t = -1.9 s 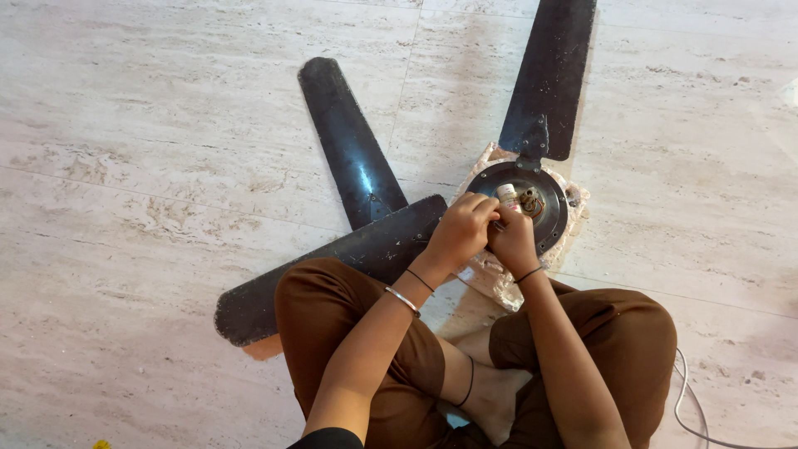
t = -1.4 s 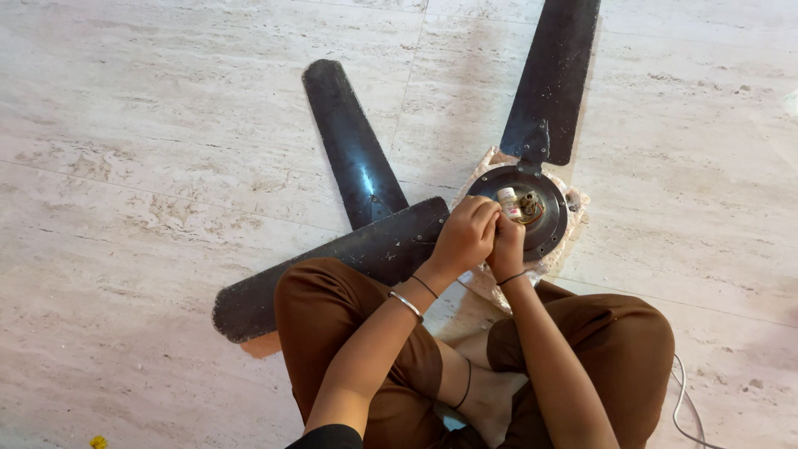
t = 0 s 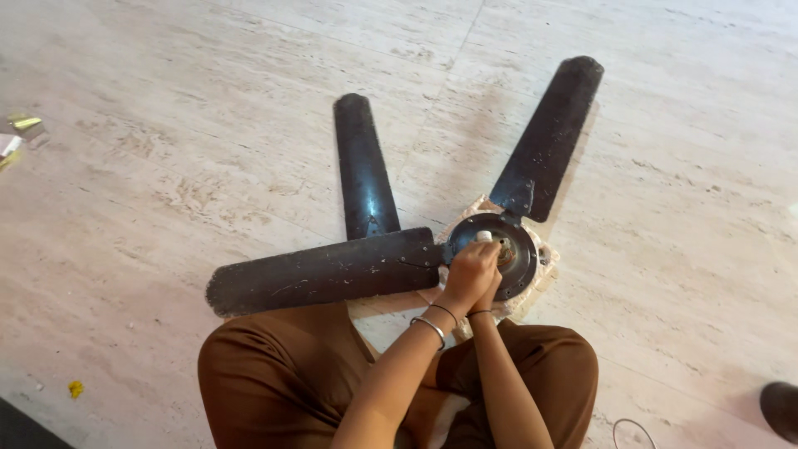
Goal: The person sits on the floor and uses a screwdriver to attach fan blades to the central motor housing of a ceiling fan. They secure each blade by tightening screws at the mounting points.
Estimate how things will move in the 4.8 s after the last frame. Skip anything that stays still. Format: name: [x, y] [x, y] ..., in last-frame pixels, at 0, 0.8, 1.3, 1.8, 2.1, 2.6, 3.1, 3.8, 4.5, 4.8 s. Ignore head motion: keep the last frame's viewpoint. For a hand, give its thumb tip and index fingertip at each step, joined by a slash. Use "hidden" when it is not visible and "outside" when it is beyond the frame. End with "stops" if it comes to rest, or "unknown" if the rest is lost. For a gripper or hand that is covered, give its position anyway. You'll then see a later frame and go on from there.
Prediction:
black-handled screwdriver: hidden hidden [464, 303] [461, 315] [441, 323] [436, 324] [439, 314] [474, 285] [475, 244] [472, 245]
scratched black fan blade: [324, 272] [324, 272] [324, 272] [324, 272] [324, 272] [324, 272] [324, 272] [324, 272] [332, 258] [334, 259]
left hand: [496, 250]/[497, 245] [464, 312]/[471, 303] [462, 324]/[466, 314] [449, 339]/[440, 312] [439, 355]/[434, 355] [457, 400]/[434, 388] outside [417, 438]/[409, 431] [418, 278]/[417, 279] [418, 276]/[417, 277]
right hand: [471, 255]/[473, 249] [471, 303]/[478, 282] [467, 315]/[469, 290] [463, 308]/[465, 299] [427, 313]/[436, 308] [422, 314]/[427, 307] [429, 304]/[434, 291] [463, 277]/[461, 266] [469, 248]/[466, 240] [471, 256]/[463, 243]

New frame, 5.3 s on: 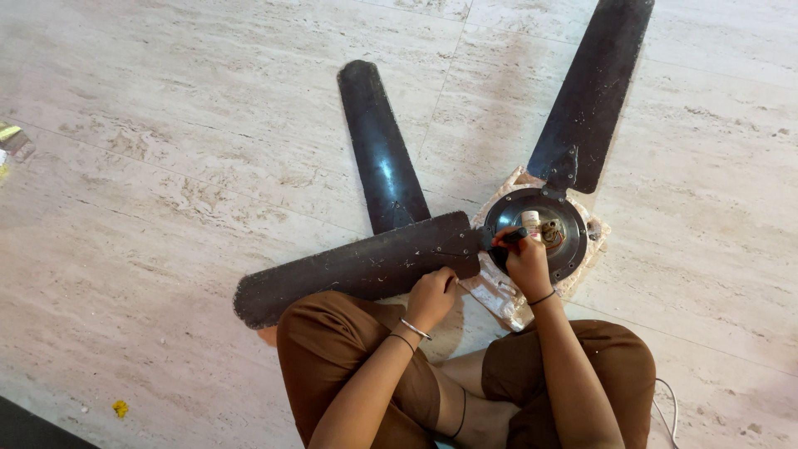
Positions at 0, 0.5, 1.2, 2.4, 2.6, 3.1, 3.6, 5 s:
black-handled screwdriver: [509, 238] [502, 238] [502, 230] [509, 255] [515, 246] [499, 242] [499, 240] [513, 240]
left hand: [455, 278]/[453, 279] [475, 272]/[468, 263] [526, 207]/[514, 238] [517, 223]/[507, 201] [482, 284]/[471, 255] [458, 284]/[451, 267] [501, 248]/[496, 231] [515, 230]/[512, 216]
right hand: [509, 248]/[499, 236] [495, 246]/[493, 238] [482, 254]/[486, 251] [523, 238]/[513, 227] [520, 237]/[510, 225] [506, 235]/[493, 219] [506, 237]/[502, 216] [510, 238]/[507, 235]

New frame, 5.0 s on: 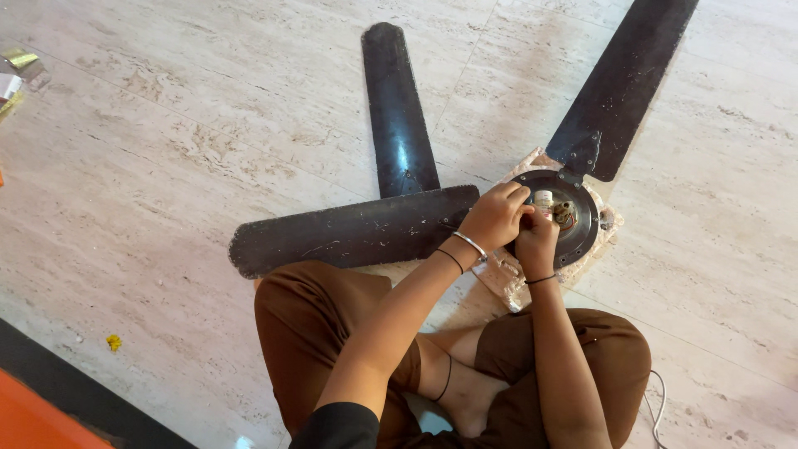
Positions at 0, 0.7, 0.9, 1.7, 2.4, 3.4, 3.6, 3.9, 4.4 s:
black-handled screwdriver: [525, 218] [533, 213] [532, 214] [538, 219] hidden hidden [525, 246] [531, 234] [542, 212]
left hand: [528, 208]/[527, 192] [552, 203]/[546, 197] [551, 206]/[548, 199] [552, 206]/[555, 202] [553, 196]/[533, 210] [550, 213]/[527, 218] [555, 209]/[535, 221] [554, 211]/[535, 215] [521, 235]/[497, 238]
right hand: [521, 217]/[519, 213] [529, 208]/[529, 205] [528, 208]/[529, 206] [531, 205]/[534, 207] [519, 213]/[529, 206] [512, 220]/[520, 221] [524, 225]/[523, 221] [521, 215]/[520, 214] [525, 209]/[528, 208]

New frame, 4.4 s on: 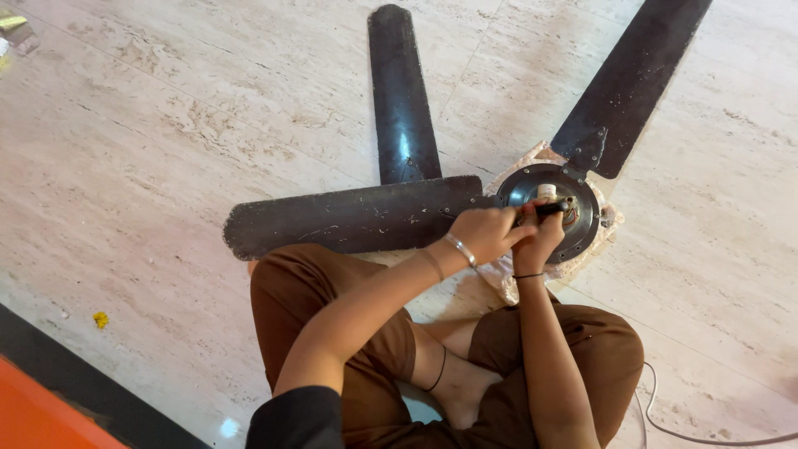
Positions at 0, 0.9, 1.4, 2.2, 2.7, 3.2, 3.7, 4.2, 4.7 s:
black-handled screwdriver: [546, 208] [633, 232] [657, 234] [608, 225] [607, 225] [613, 222] [608, 231] stops
scratched black fan blade: [355, 218] [358, 204] [365, 198] [363, 191] [363, 191] [364, 187] [366, 180] [367, 176] [367, 224]
left hand: [524, 231]/[499, 234] [422, 227]/[416, 236] [429, 227]/[420, 231] [431, 219]/[418, 219] [433, 219]/[420, 216] [433, 222]/[429, 223] [432, 219]/[419, 220] [438, 219]/[426, 214] [482, 275]/[492, 259]
right hand: [529, 204]/[532, 204] [623, 221]/[622, 220] [643, 229]/[637, 227] [604, 230]/[612, 224] [604, 230]/[611, 226] [611, 225]/[619, 227] [594, 232]/[601, 246] stops

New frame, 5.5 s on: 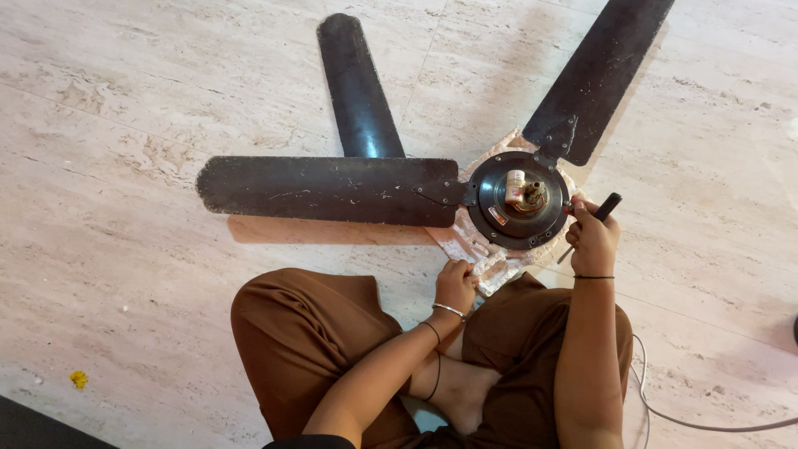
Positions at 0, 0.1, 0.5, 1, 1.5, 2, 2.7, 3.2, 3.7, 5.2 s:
black-handled screwdriver: [596, 218] [594, 217] [583, 213] [529, 205] [474, 205] [473, 207] [469, 212] [511, 194] [531, 178] [510, 183]
scratched black fan blade: [329, 190] [329, 190] [329, 190] [329, 190] [329, 190] [329, 190] [337, 242] stops
left hand: [473, 277]/[470, 271] [475, 278]/[473, 274] [493, 294]/[499, 282] [505, 295]/[506, 280] [506, 297]/[506, 284] [463, 273]/[469, 272] [429, 256]/[426, 258] [442, 256]/[442, 261] stops
right hand: [579, 204]/[573, 203] [578, 203]/[573, 202] [566, 201]/[562, 197] [513, 209]/[513, 201] [488, 204]/[480, 197] [487, 204]/[479, 197] [479, 214]/[474, 200] [499, 197]/[507, 172] [525, 182]/[529, 169] [510, 188]/[510, 176]

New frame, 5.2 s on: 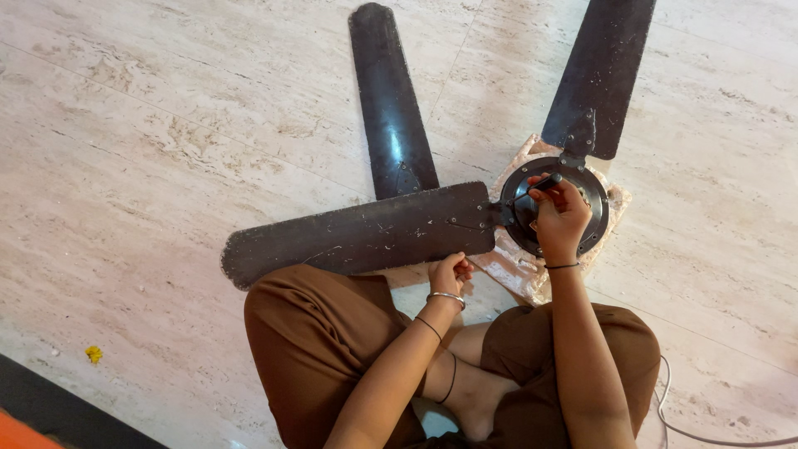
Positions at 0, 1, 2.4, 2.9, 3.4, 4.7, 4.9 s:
right hand: [540, 191]/[541, 179] [539, 186]/[546, 164] [539, 184]/[548, 163] [541, 184]/[546, 170] [538, 187]/[542, 172] [544, 186]/[548, 169] [543, 183]/[551, 175]

